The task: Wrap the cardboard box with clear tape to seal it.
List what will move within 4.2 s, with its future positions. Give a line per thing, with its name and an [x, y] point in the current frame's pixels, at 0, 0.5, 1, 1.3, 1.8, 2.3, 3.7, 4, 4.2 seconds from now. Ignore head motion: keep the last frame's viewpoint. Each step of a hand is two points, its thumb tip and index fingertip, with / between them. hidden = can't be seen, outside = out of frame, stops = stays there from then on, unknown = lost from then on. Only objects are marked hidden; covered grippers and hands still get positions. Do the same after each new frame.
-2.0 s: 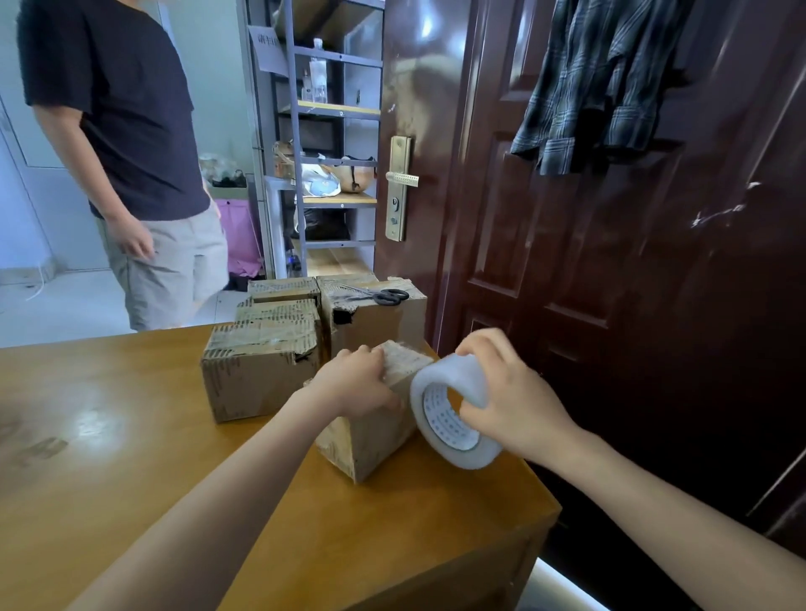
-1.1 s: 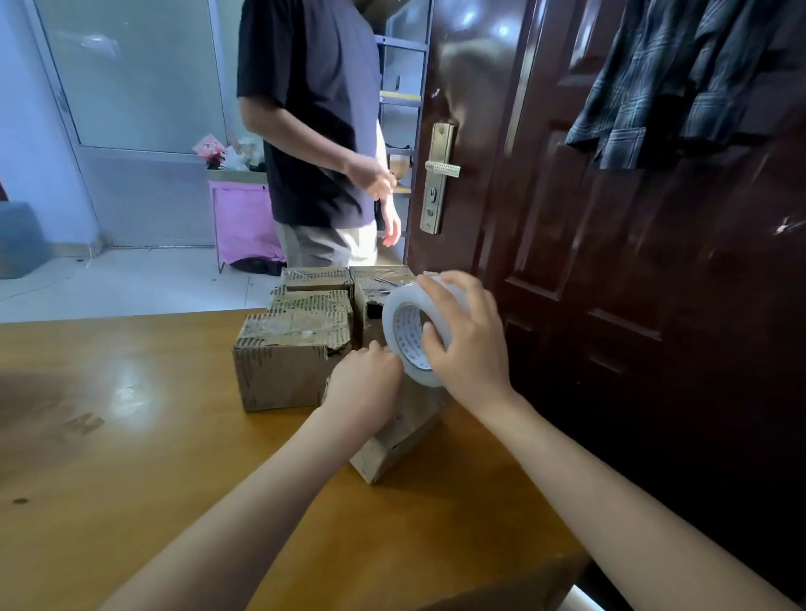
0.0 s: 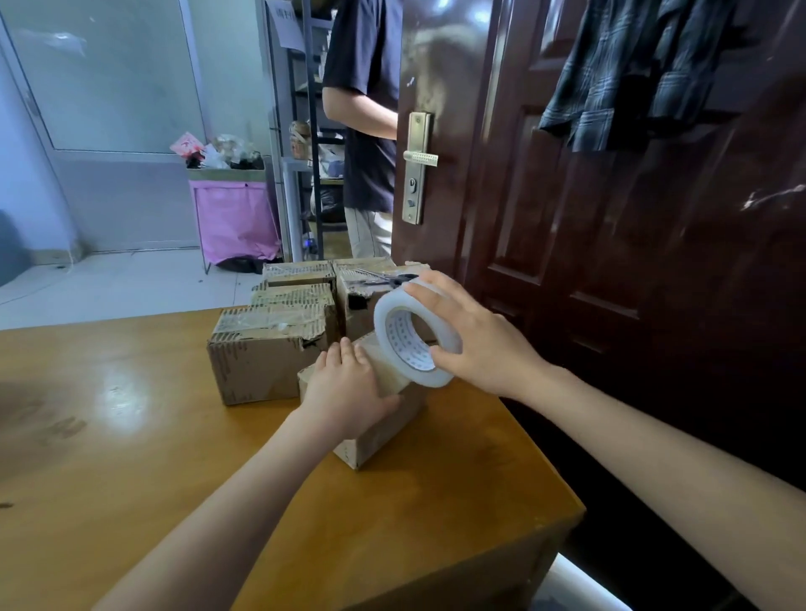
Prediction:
roll of clear tape: [418, 334] [519, 464] [519, 446] [494, 440] [483, 406] [466, 386] [522, 474] [506, 450] [497, 438]
left hand: [403, 389]/[359, 333] [411, 388]/[366, 340] [412, 370]/[383, 389] [392, 368]/[380, 387] [382, 362]/[374, 378] [418, 366]/[383, 343] [402, 387]/[410, 328] [408, 378]/[403, 352] [400, 378]/[394, 360]
right hand: [433, 348]/[400, 282] [509, 449]/[447, 401] [512, 431]/[448, 379] [485, 427]/[425, 380] [460, 376]/[410, 359] [428, 350]/[396, 320] [490, 446]/[460, 422] [485, 436]/[444, 395] [474, 422]/[436, 391]

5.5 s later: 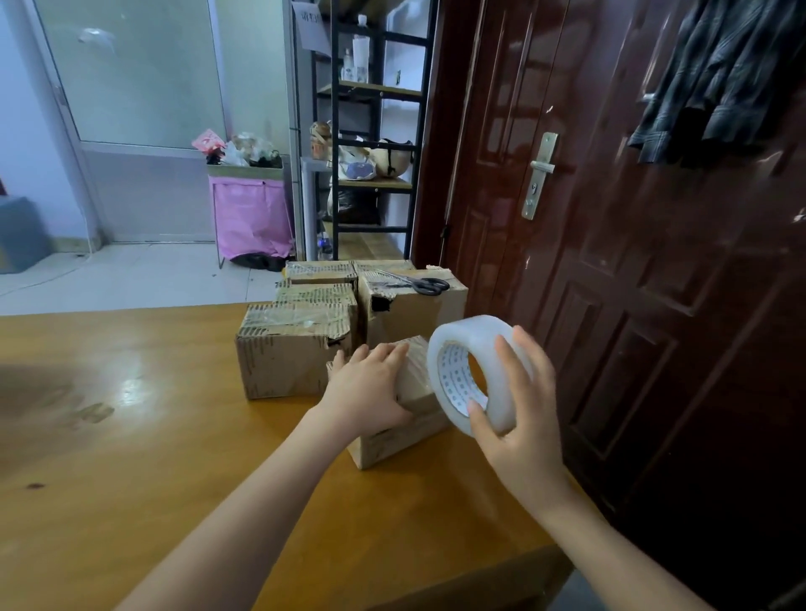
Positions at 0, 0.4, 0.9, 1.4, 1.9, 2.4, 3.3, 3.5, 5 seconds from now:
small taped cardboard box: [397, 406] [398, 403] [405, 403] [403, 398] [397, 410] [406, 416] [408, 411] [408, 412] [425, 426]
roll of clear tape: [479, 375] [493, 403] [550, 516] [534, 465] [494, 441] [492, 447] [492, 448] [492, 448] [446, 334]
left hand: [416, 410]/[408, 334] [416, 411]/[406, 332] [416, 413]/[409, 328] [420, 384]/[407, 355] [405, 367]/[421, 337] [442, 397]/[424, 360] [443, 391]/[428, 350] [443, 390]/[426, 351] [455, 416]/[415, 356]
right hand: [472, 390]/[498, 327] [490, 421]/[503, 346] [530, 496]/[523, 450] [518, 455]/[507, 408] [484, 431]/[474, 390] [487, 393]/[480, 379] [457, 323]/[446, 308] [449, 331]/[432, 335] [443, 298]/[435, 276]

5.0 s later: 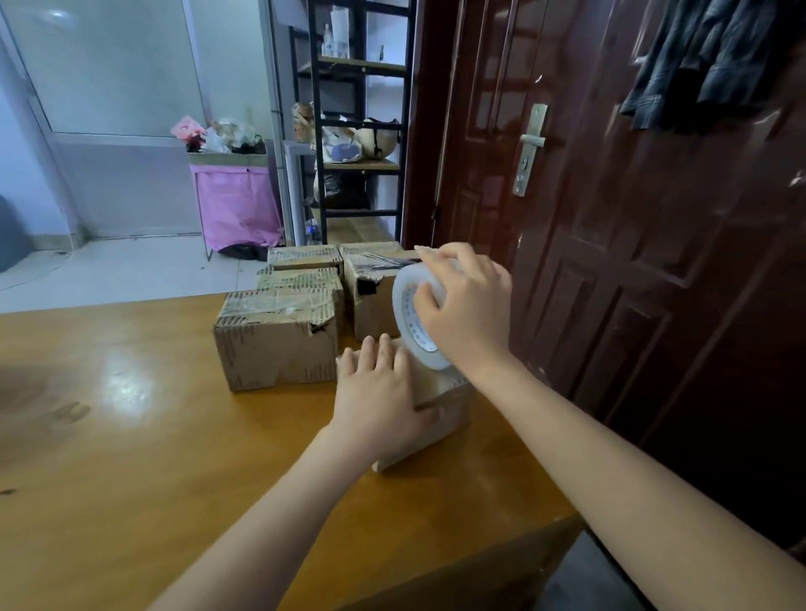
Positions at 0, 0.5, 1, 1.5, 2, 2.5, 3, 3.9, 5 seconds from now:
small taped cardboard box: [416, 411] [417, 409] [423, 396] [410, 396] [405, 406] [418, 405] [423, 406] [416, 401] [403, 400]
roll of clear tape: [435, 315] [438, 316] [596, 523] [551, 473] [501, 439] [499, 350] [423, 314] [511, 395] [518, 431]
left hand: [446, 399]/[403, 339] [438, 401]/[398, 337] [442, 395]/[400, 333] [437, 353]/[411, 391] [460, 402]/[422, 349] [433, 372]/[437, 347] [455, 395]/[388, 346] [428, 404]/[387, 339] [411, 368]/[405, 335]
right hand: [429, 276]/[420, 254] [439, 334]/[438, 267] [570, 485]/[487, 417] [524, 447]/[460, 386] [491, 424]/[442, 357] [451, 314]/[432, 275] [426, 248]/[411, 273] [522, 394]/[480, 318] [508, 419]/[450, 368]

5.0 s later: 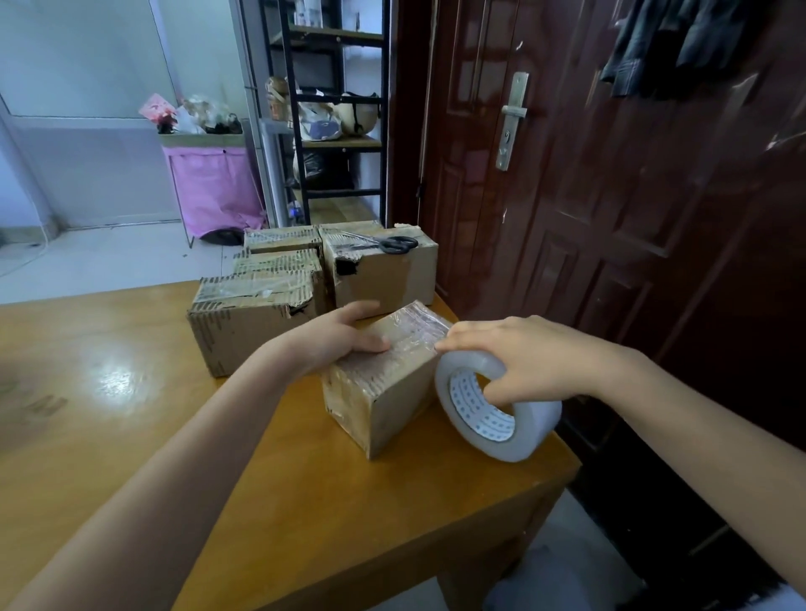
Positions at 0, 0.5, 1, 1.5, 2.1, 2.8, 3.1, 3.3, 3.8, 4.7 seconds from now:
small taped cardboard box: [384, 378] [395, 393] [389, 355] [389, 363] [379, 360] [389, 354] [388, 367] [384, 376] [361, 382] [368, 386]
roll of clear tape: [497, 403] [510, 398] [446, 291] [393, 275] [416, 290] [499, 424] [503, 434] [513, 409] [452, 300] [466, 327]
left hand: [390, 347]/[385, 314] [435, 375]/[415, 322] [386, 313]/[390, 285] [407, 356]/[368, 290] [403, 348]/[364, 289] [411, 352]/[372, 292] [419, 353]/[378, 345] [414, 350]/[392, 363] [380, 318]/[395, 305] [398, 367]/[384, 298]
right hand: [485, 391]/[428, 344] [493, 383]/[430, 304] [387, 205]/[405, 229] [386, 257]/[374, 221] [422, 305]/[408, 231] [475, 408]/[434, 343] [481, 416]/[439, 356] [498, 388]/[438, 328] [420, 254]/[421, 234] [464, 314]/[444, 248]

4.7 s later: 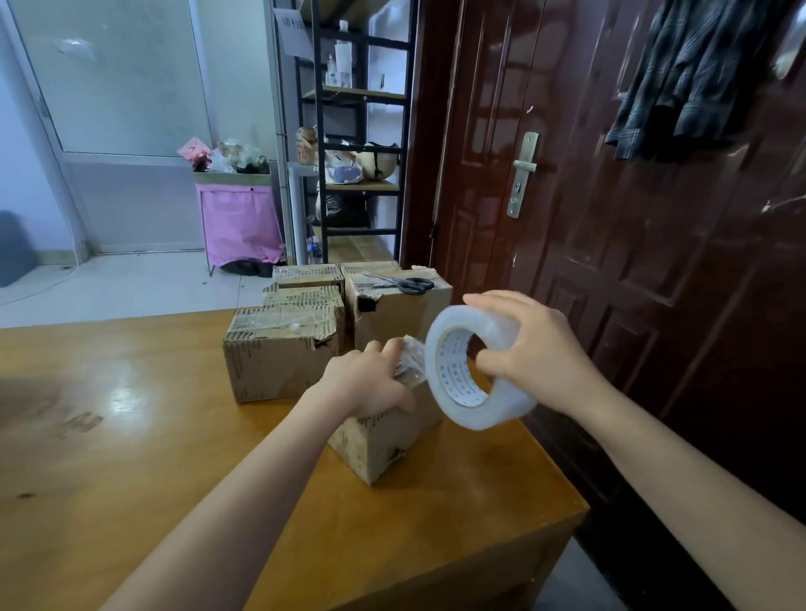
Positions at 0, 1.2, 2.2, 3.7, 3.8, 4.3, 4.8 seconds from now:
small taped cardboard box: [384, 418] [385, 396] [399, 396] [396, 389] [393, 389] [385, 386] [392, 397]
roll of clear tape: [480, 367] [493, 428] [469, 356] [552, 459] [530, 455] [479, 436] [494, 436]
left hand: [414, 401]/[402, 336] [402, 358]/[396, 346] [425, 388]/[418, 326] [402, 389]/[407, 350] [399, 390]/[396, 351] [382, 352]/[407, 331] [401, 394]/[397, 345]
right hand: [478, 354]/[462, 294] [466, 407]/[432, 381] [443, 320]/[435, 289] [537, 434]/[484, 363] [512, 430]/[466, 363] [465, 415]/[438, 356] [480, 421]/[453, 375]

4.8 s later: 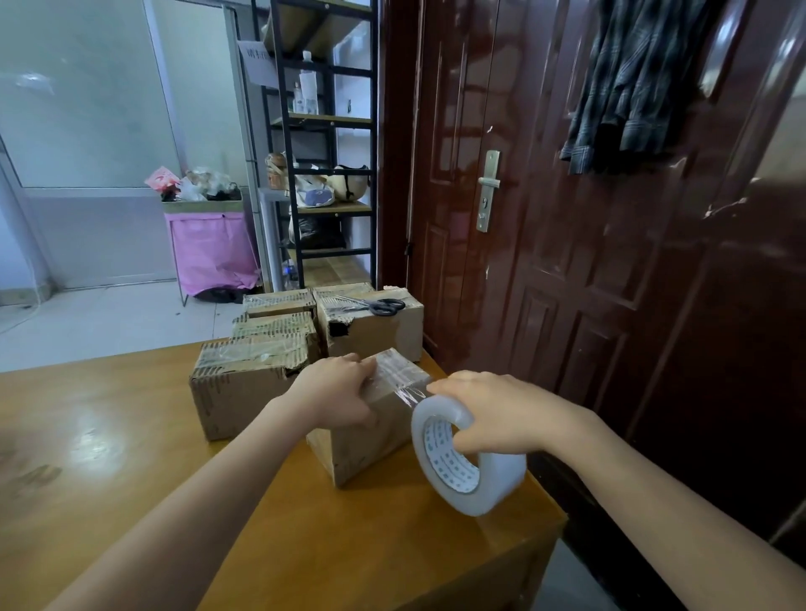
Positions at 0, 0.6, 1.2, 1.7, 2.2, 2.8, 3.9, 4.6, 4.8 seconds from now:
small taped cardboard box: [368, 422] [367, 422] [375, 427] [378, 425] [384, 417] [372, 426] [372, 417] [371, 425] [370, 423]
roll of clear tape: [467, 455] [432, 376] [402, 355] [428, 383] [517, 493] [470, 455] [399, 332] [388, 340] [433, 384]
left hand: [375, 418]/[370, 368] [378, 390]/[371, 367] [402, 417]/[371, 341] [395, 417]/[372, 347] [400, 407]/[395, 350] [390, 382]/[406, 354] [384, 372]/[364, 364] [381, 425]/[355, 350] [381, 423]/[354, 350]
right hand: [452, 441]/[425, 395] [411, 344]/[408, 305] [399, 370]/[415, 317] [434, 395]/[418, 318] [490, 478]/[434, 418] [456, 444]/[411, 394] [398, 315]/[392, 284] [388, 351]/[375, 289] [432, 379]/[405, 313]

